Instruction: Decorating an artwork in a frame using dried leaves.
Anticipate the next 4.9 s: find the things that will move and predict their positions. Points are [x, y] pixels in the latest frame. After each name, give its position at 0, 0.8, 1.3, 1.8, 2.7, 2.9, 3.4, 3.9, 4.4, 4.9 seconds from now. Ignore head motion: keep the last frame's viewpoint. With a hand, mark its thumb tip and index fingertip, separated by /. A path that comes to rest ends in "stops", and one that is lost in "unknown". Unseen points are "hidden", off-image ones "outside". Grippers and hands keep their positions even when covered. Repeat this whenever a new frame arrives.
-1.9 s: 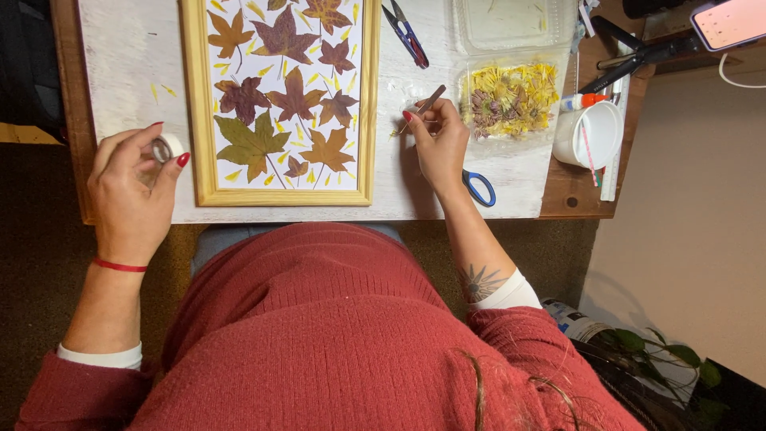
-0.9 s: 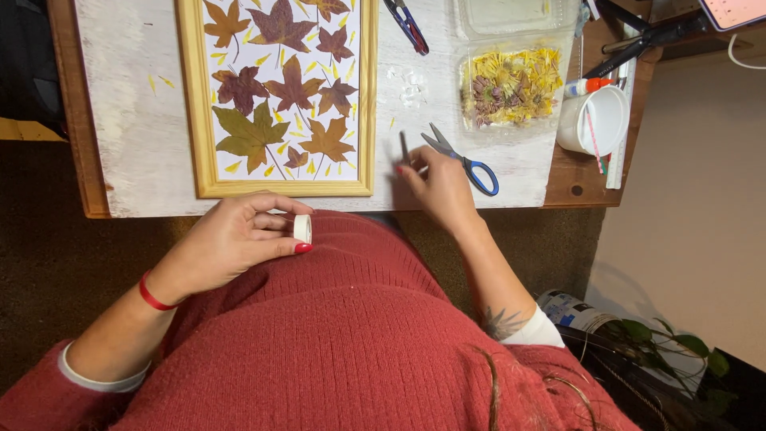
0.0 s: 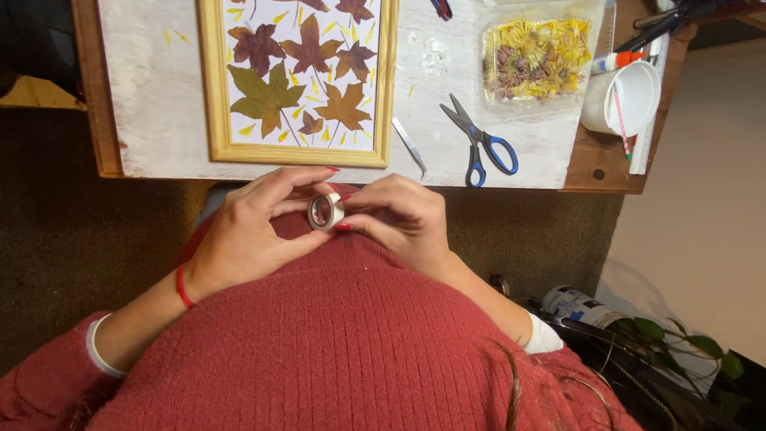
roll of white tape: [326, 212] [328, 214] [327, 209] [327, 214] [324, 208] [325, 208] [320, 198] [316, 158] [338, 164] [341, 172]
blue-handled scissors: [478, 138] [478, 138] [478, 138] [478, 138] [478, 138] [472, 134] [474, 138] [482, 156] [457, 181] [446, 184]
left hand: [326, 232]/[330, 172] [327, 237]/[329, 194] [329, 232]/[331, 192] [332, 232]/[332, 195] [329, 223]/[331, 191] [323, 222]/[328, 194] [319, 215]/[321, 180] [316, 180]/[318, 136] [335, 185]/[341, 141] [336, 189]/[347, 151]
right hand: [345, 224]/[350, 204] [347, 223]/[348, 215] [350, 217]/[355, 206] [351, 214]/[357, 199] [440, 160]/[447, 149] [468, 162]/[483, 142] [479, 170]/[488, 140] [475, 195]/[490, 147] [477, 217]/[459, 156] [480, 213]/[450, 158]

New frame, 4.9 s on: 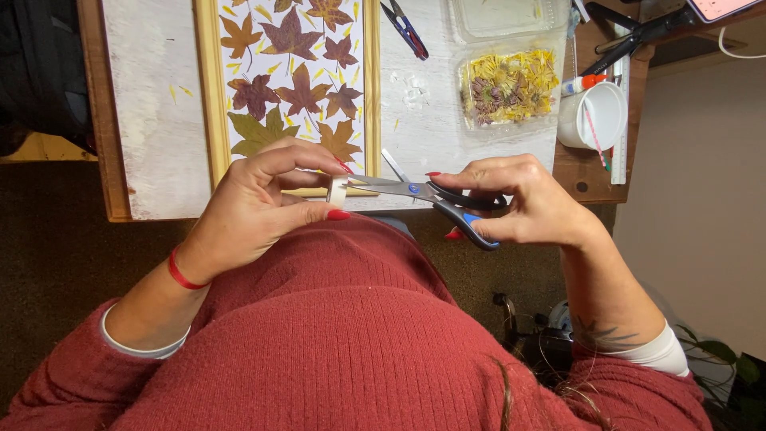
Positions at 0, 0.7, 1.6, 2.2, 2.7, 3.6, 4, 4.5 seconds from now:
roll of white tape: [337, 192] [341, 203] [238, 149] [199, 157] [169, 163] stops
blue-handled scissors: [432, 195] [423, 197] [447, 165] [458, 165] [469, 162] stops
small snippet of tape: hidden hidden hidden hidden [315, 109] [346, 138] [348, 143] [351, 145]
left hand: [335, 209]/[343, 174] [340, 214]/[351, 182] [244, 173]/[223, 116] [176, 150]/[171, 132] [292, 127]/[309, 113] [332, 153]/[345, 130] [334, 157]/[344, 135] [333, 159]/[346, 138]
right hand: [471, 223]/[438, 175] [465, 224]/[430, 179] [455, 204]/[455, 154] [462, 197]/[475, 165] [395, 159]/[397, 147] [364, 154]/[345, 152] [362, 158]/[346, 158] [362, 156]/[350, 157]

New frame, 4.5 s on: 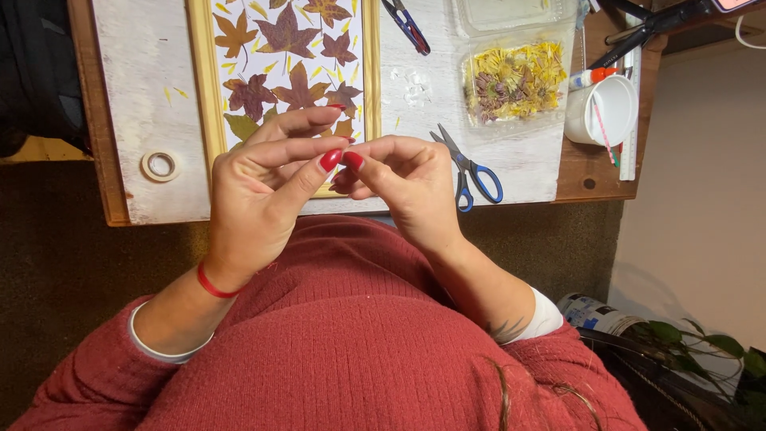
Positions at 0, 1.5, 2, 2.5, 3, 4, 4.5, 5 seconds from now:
curved metal tweezers: [397, 168] [397, 168] [397, 168] [397, 168] [396, 166] [407, 105] [396, 106] [396, 106]
small snippet of tape: [346, 146] [351, 147] [339, 125] [331, 118] [329, 110] [332, 109] [337, 117] [337, 120]
left hand: [327, 161]/[339, 139] [332, 161]/[346, 142] [321, 150]/[334, 131] [306, 149]/[321, 123] [299, 154]/[320, 113] [301, 159]/[320, 117] [300, 167]/[328, 120] [302, 168]/[328, 119]
right hand: [357, 156]/[345, 157] [361, 161]/[353, 159] [427, 135]/[420, 133] [429, 135]/[435, 133] [403, 187]/[415, 180] [387, 120]/[386, 106] [374, 122]/[376, 105] [373, 122]/[375, 104]

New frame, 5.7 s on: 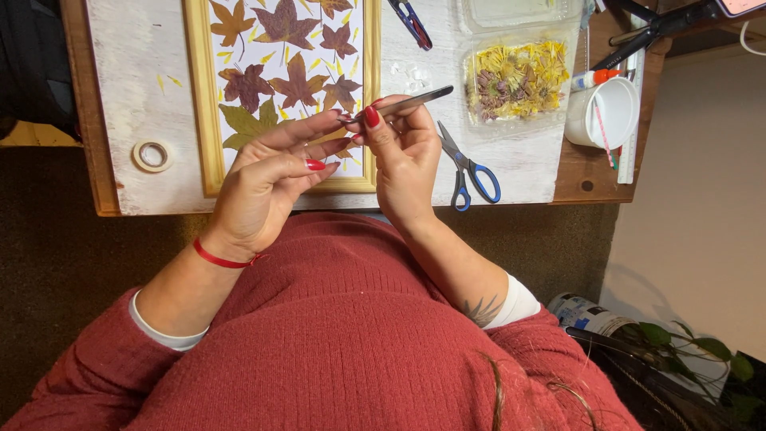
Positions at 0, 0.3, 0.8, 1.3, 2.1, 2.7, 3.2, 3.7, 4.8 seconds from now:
curved metal tweezers: [400, 105] [401, 103] [401, 103] [385, 111] [386, 105] [360, 120] [411, 106] [373, 108] [375, 109]
small snippet of tape: [339, 117] [341, 116] [342, 117] [344, 132] [340, 137] [335, 148] [367, 119] [338, 118] [335, 114]
left hand: [306, 163]/[330, 120] [306, 161]/[326, 105] [299, 160]/[328, 121] [289, 163]/[331, 137] [284, 164]/[324, 134] [290, 168]/[329, 141] [260, 140]/[260, 114] [289, 155]/[291, 150] [311, 148]/[314, 124]
right hand: [373, 116]/[375, 105] [377, 112]/[380, 103] [378, 114]/[384, 100] [368, 124]/[366, 115] [367, 123]/[366, 116] [354, 134]/[351, 127] [393, 115]/[394, 108] [356, 115]/[371, 106] [357, 113]/[373, 108]

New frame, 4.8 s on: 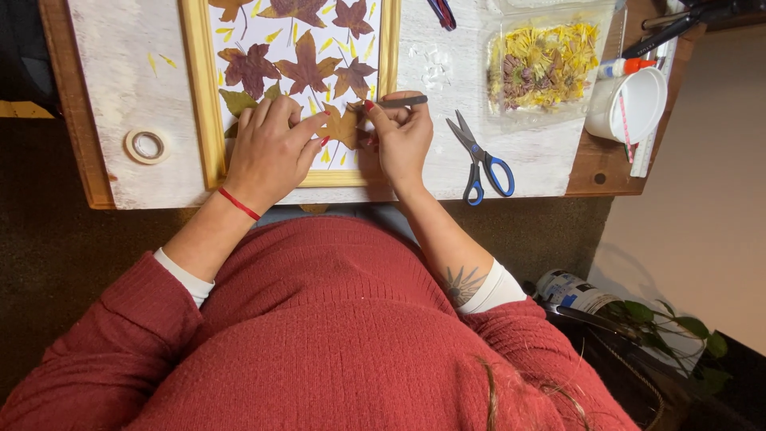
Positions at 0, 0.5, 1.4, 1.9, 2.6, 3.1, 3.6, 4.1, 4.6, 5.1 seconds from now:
curved metal tweezers: [391, 103] [391, 115] [390, 127] [390, 127] [388, 125] [386, 124] [386, 125] [386, 126] [385, 121] [406, 125]
left hand: [322, 145]/[326, 120] [321, 135]/[330, 112] [319, 120]/[333, 110] [323, 117]/[337, 109] [328, 120]/[339, 109] [326, 141]/[343, 112] [332, 134]/[342, 113] [334, 136]/[342, 113] [331, 137]/[340, 115] [334, 145]/[341, 120]
right hand: [371, 105]/[388, 99] [373, 109]/[389, 112] [373, 117]/[386, 124] [374, 117]/[386, 125] [372, 117]/[385, 122] [371, 116]/[383, 123] [370, 118]/[382, 124] [371, 119]/[383, 125] [371, 113]/[383, 122] [389, 118]/[400, 121]

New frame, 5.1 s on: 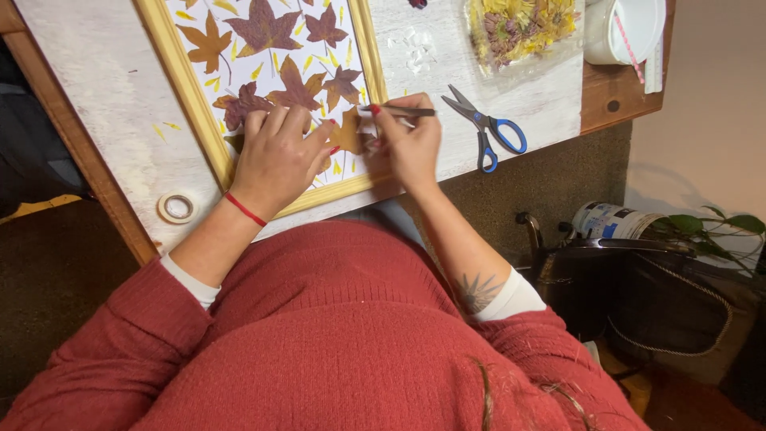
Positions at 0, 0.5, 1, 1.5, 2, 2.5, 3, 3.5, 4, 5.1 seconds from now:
curved metal tweezers: [397, 111] [451, 69] [425, 55] [421, 54] [418, 54] [427, 49] [367, 67] [396, 56] [430, 64] [421, 28]
small yellow petal: [401, 91] [401, 91] [401, 91] [401, 91] [401, 91] [401, 91] [401, 91] [401, 91] [401, 91] [402, 67]
left hand: [331, 152]/[331, 126] [391, 157]/[388, 117] [396, 161]/[385, 106] [397, 160]/[388, 106] [399, 158]/[388, 104] [393, 160]/[383, 101] [312, 186]/[293, 148] [330, 182]/[312, 149] [394, 166]/[387, 113] [403, 135]/[384, 86]
right hand: [379, 108]/[391, 108] [442, 76]/[449, 63] [416, 65]/[424, 57] [413, 64]/[418, 56] [411, 65]/[417, 58] [418, 60]/[423, 54] [356, 77]/[362, 73] [383, 62]/[391, 62] [422, 70]/[427, 64] [413, 36]/[423, 28]

